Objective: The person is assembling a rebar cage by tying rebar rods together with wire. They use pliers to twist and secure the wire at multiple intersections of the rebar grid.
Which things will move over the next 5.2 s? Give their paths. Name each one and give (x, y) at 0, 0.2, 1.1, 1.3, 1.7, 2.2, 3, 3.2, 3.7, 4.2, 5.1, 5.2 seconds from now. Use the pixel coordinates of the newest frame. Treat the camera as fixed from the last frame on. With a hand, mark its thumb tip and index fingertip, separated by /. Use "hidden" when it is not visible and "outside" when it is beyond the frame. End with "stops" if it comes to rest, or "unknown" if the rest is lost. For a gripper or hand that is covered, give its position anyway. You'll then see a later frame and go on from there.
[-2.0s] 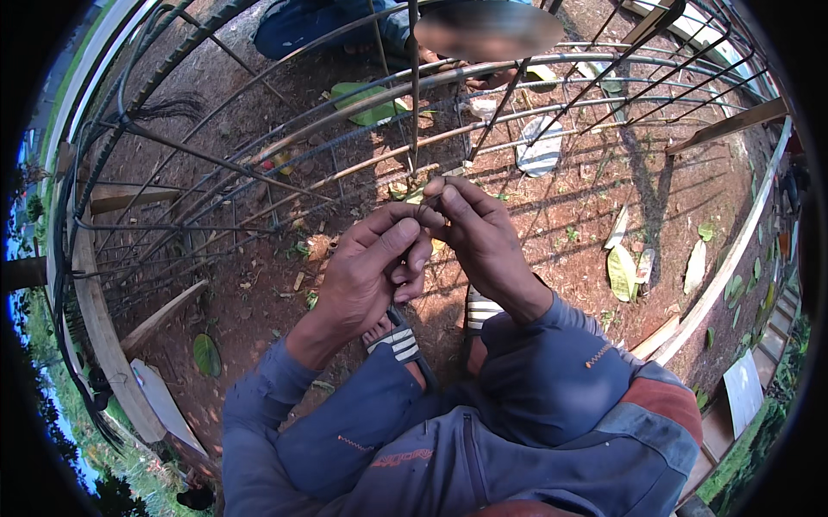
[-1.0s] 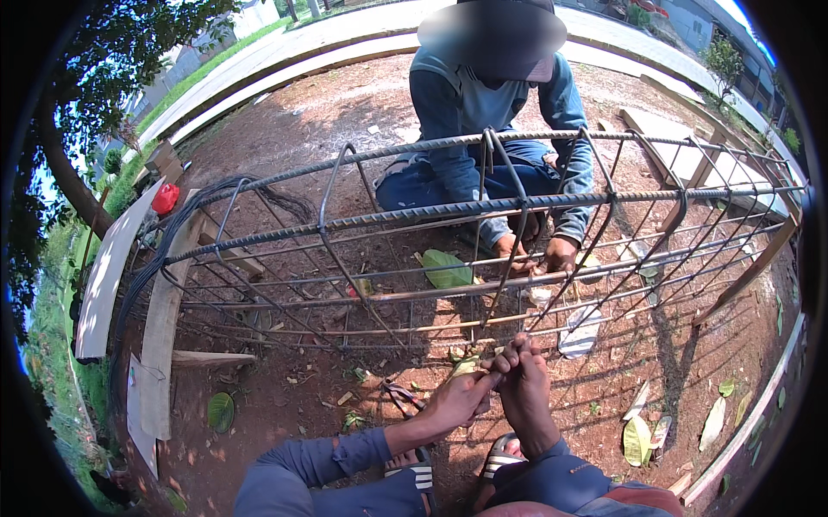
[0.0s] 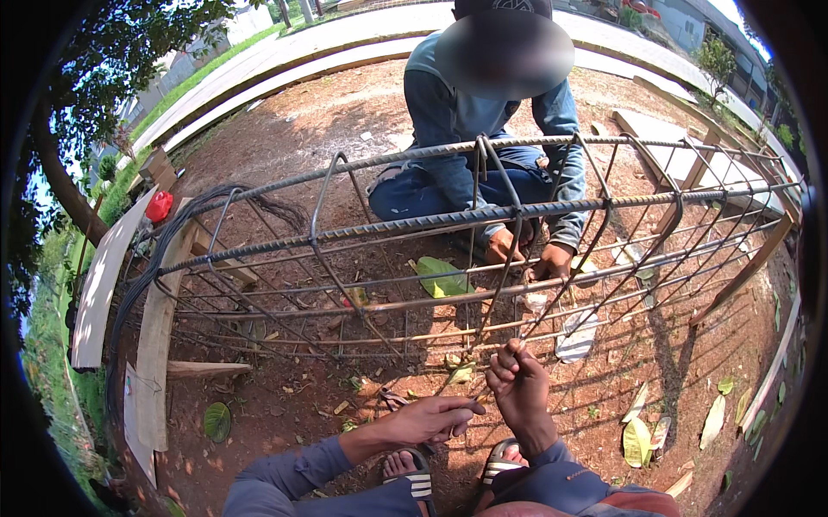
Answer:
short piece of thin tie wire: (486, 390) (490, 387) (507, 388) (508, 392) (509, 400) (525, 395) (526, 387) (524, 387) (522, 381) (519, 380) (514, 319) (512, 316)
left hand: (472, 407)/(483, 415) (469, 402)/(469, 425) (482, 410)/(495, 412) (484, 422)/(498, 416) (492, 434)/(498, 421) (498, 422)/(505, 415) (498, 416)/(508, 408) (513, 402)/(512, 412) (513, 397)/(514, 397) (501, 393)/(512, 398) (493, 338)/(507, 340) (493, 335)/(507, 336)
right hand: (520, 352)/(520, 352) (527, 347)/(525, 351) (548, 331)/(527, 328) (549, 329)/(528, 327) (546, 332)/(528, 333) (576, 319)/(561, 318) (589, 323)/(570, 328) (563, 334)/(542, 345) (565, 335)/(548, 337) (558, 325)/(534, 324) (529, 301)/(536, 275) (526, 295)/(532, 269)

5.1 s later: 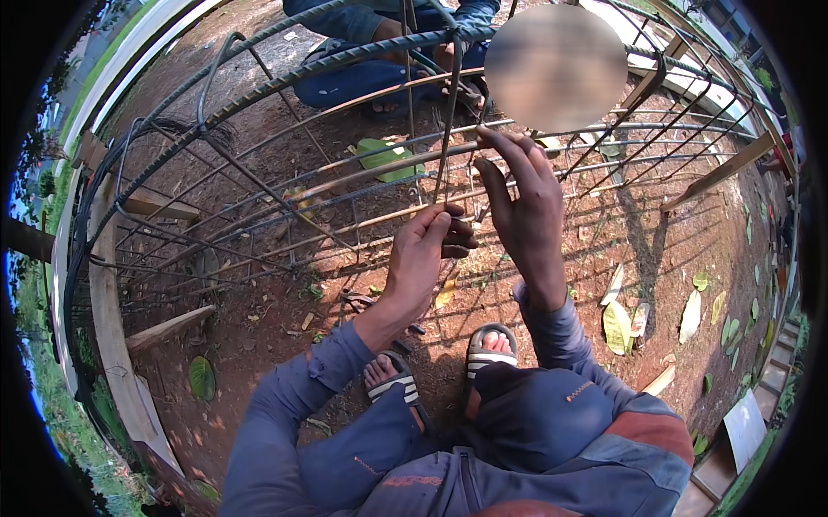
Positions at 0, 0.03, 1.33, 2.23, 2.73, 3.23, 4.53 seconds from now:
short piece of thin tie wire: (466, 187) (463, 184) (424, 137) (445, 157) (444, 159) (441, 147) (452, 165)
left hand: (445, 213)/(462, 214) (444, 210)/(462, 210) (426, 148)/(436, 144) (448, 140)/(427, 169) (436, 150)/(426, 169) (418, 160)/(415, 141) (431, 169)/(416, 171)
right hand: (482, 164)/(486, 132) (478, 157)/(480, 125) (448, 175)/(458, 161) (442, 176)/(455, 174) (430, 193)/(453, 170) (448, 162)/(457, 151) (467, 189)/(475, 193)

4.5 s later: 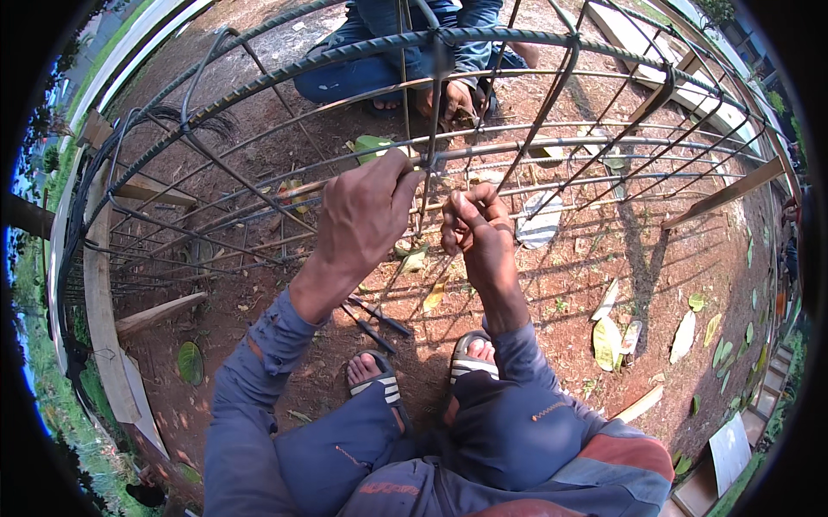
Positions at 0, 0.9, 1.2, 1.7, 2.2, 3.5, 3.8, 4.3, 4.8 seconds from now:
black tying pliers with orange bands: (369, 318) (369, 318) (352, 312) (389, 298) (390, 250) (416, 247) (427, 252) (433, 279) (412, 247)
left hand: (417, 174)/(403, 174) (339, 236)/(323, 224) (330, 328)/(317, 319) (392, 332)/(396, 316) (404, 276)/(424, 283) (421, 264)/(433, 286) (442, 298)/(462, 316) (435, 319)/(458, 339) (421, 299)/(414, 291)
right hand: (457, 195)/(466, 200) (377, 319)/(381, 297) (375, 320)/(369, 304) (425, 329)/(412, 298) (471, 298)/(442, 244) (436, 260)/(408, 239) (438, 229)/(409, 236) (425, 229)/(397, 241) (376, 258)/(397, 230)

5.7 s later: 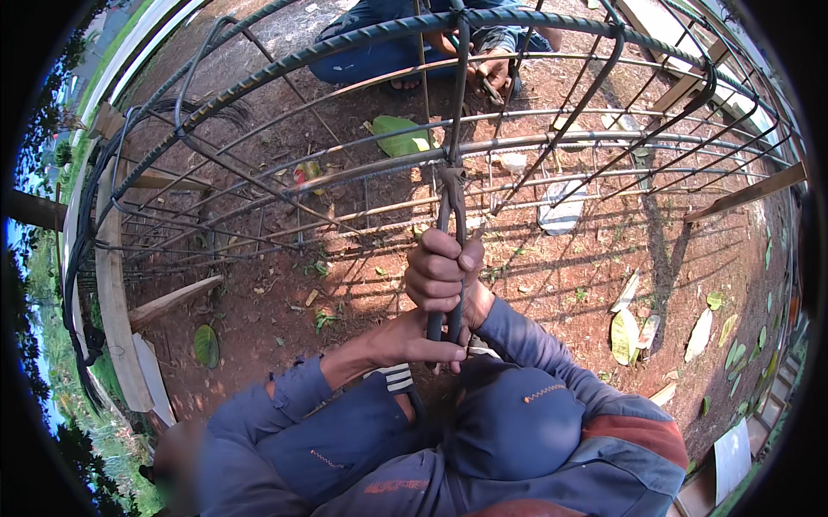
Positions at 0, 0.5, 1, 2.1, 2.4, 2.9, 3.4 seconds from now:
black tying pliers with orange bands: (449, 242) (456, 243) (464, 251) (441, 240) (454, 247) (439, 249) (434, 253)
left hand: (459, 355)/(464, 348) (461, 317)/(456, 315) (483, 373)/(502, 344) (456, 296)/(451, 278) (461, 346)/(480, 327) (409, 358)/(478, 306) (430, 301)/(457, 337)
right hand: (474, 262)/(462, 255) (422, 267)/(438, 232) (459, 286)/(455, 259) (403, 247)/(428, 234) (438, 276)/(446, 263) (427, 272)/(389, 226) (420, 230)/(396, 248)

